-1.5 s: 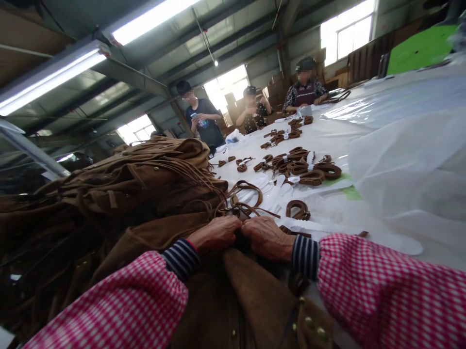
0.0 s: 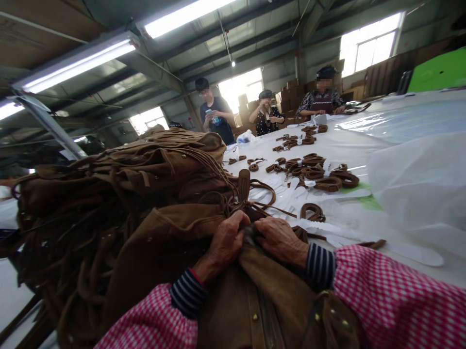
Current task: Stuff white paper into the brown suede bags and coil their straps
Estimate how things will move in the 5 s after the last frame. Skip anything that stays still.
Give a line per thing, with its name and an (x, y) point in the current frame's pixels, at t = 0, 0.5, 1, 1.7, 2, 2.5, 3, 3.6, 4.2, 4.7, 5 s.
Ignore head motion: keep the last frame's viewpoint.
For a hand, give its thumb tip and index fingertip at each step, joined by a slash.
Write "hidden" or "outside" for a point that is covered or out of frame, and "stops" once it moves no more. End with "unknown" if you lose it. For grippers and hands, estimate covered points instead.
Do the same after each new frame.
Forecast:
brown suede bag: (226, 289) (229, 289) (231, 288) (229, 288) (229, 287) (230, 281) (230, 278) (231, 274) (231, 276) stops
right hand: (261, 237)/(258, 236) (256, 233)/(254, 237) (257, 233)/(254, 232) (261, 240)/(249, 229) (260, 239)/(255, 236) (260, 237)/(253, 240) (262, 239)/(257, 242) (262, 240)/(252, 236) (260, 236)/(254, 233) (265, 230)/(260, 229) (266, 230)/(261, 228)

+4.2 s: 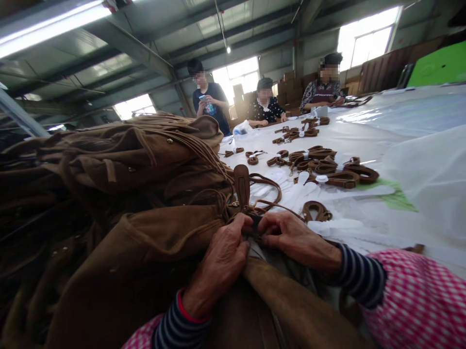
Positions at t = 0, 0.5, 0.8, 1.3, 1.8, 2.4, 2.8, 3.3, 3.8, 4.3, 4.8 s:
brown suede bag: (233, 298) (232, 300) (231, 304) (227, 312) (228, 317) (223, 303) (186, 242) (192, 249) (198, 263) (201, 259) (196, 263)
left hand: (245, 245)/(255, 228) (253, 243)/(259, 236) (255, 244)/(259, 242) (253, 249)/(259, 251) (251, 251)/(258, 248) (255, 239)/(253, 245) (240, 236)/(243, 237) (256, 210)/(253, 218) (259, 224)/(265, 224) (262, 218)/(265, 223) (262, 226)/(267, 228)
right hand: (268, 242)/(261, 239) (274, 236)/(269, 235) (275, 236)/(269, 234) (273, 252)/(265, 251) (265, 245)/(263, 250) (252, 241)/(252, 245) (251, 239)/(251, 239) (267, 228)/(259, 228) (274, 216)/(277, 222) (261, 216)/(263, 214) (260, 221)/(267, 222)

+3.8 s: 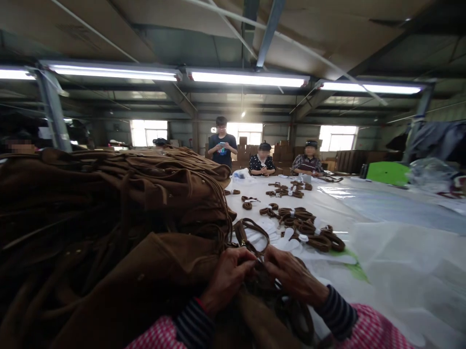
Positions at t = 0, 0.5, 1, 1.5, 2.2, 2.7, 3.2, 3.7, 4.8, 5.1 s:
brown suede bag: (193, 296) (200, 290) (195, 294) (196, 292) (193, 282) (192, 282) (194, 284) (192, 287) outside outside
coiled brown strap: (299, 265) (299, 265) (299, 265) (299, 265) (299, 265) (299, 265) (299, 265) (299, 265) (295, 309) (287, 287)
left hand: (256, 266)/(260, 268) (260, 260)/(260, 266) (258, 268)/(260, 272) (258, 270)/(259, 275) (256, 263)/(256, 271) (256, 262)/(256, 269) (256, 263)/(256, 270) (256, 265)/(253, 272) (259, 318)/(276, 332) (275, 277)/(275, 303)
right hand: (267, 262)/(269, 269) (259, 258)/(259, 258) (258, 263)/(262, 266) (257, 267)/(260, 272) (256, 263)/(259, 267) (256, 261)/(258, 265) (255, 263)/(256, 267) (253, 262)/(255, 268) (304, 290)/(299, 296) (297, 265)/(292, 269)

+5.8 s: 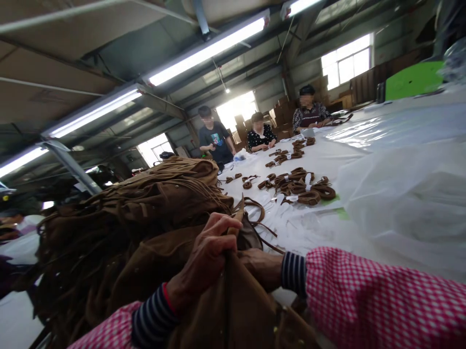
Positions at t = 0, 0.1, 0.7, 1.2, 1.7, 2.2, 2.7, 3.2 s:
brown suede bag: (215, 305) (213, 304) (222, 271) (230, 257) (231, 277) (232, 290) (226, 314) (222, 321)
left hand: (233, 241)/(236, 254) (237, 237)/(243, 233) (242, 201)/(240, 210) (233, 200)/(233, 208) (235, 203)/(231, 212) (247, 211)/(243, 201) (293, 316)/(298, 280) outside/(286, 341)
right hand: (237, 285)/(237, 284) (237, 280)/(234, 276) (255, 221)/(251, 220) (241, 213)/(240, 213) (266, 239)/(263, 240) (280, 251)/(279, 253) (337, 294)/(325, 294) (331, 312)/(308, 295)

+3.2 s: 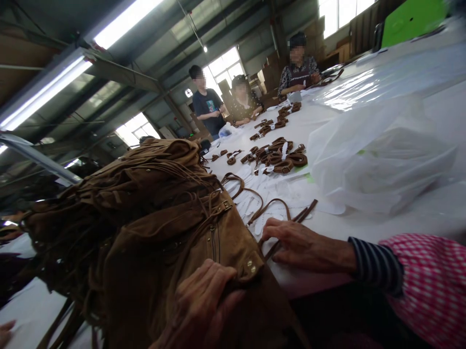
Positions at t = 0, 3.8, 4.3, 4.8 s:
brown suede bag: (189, 276) hidden hidden (25, 126)

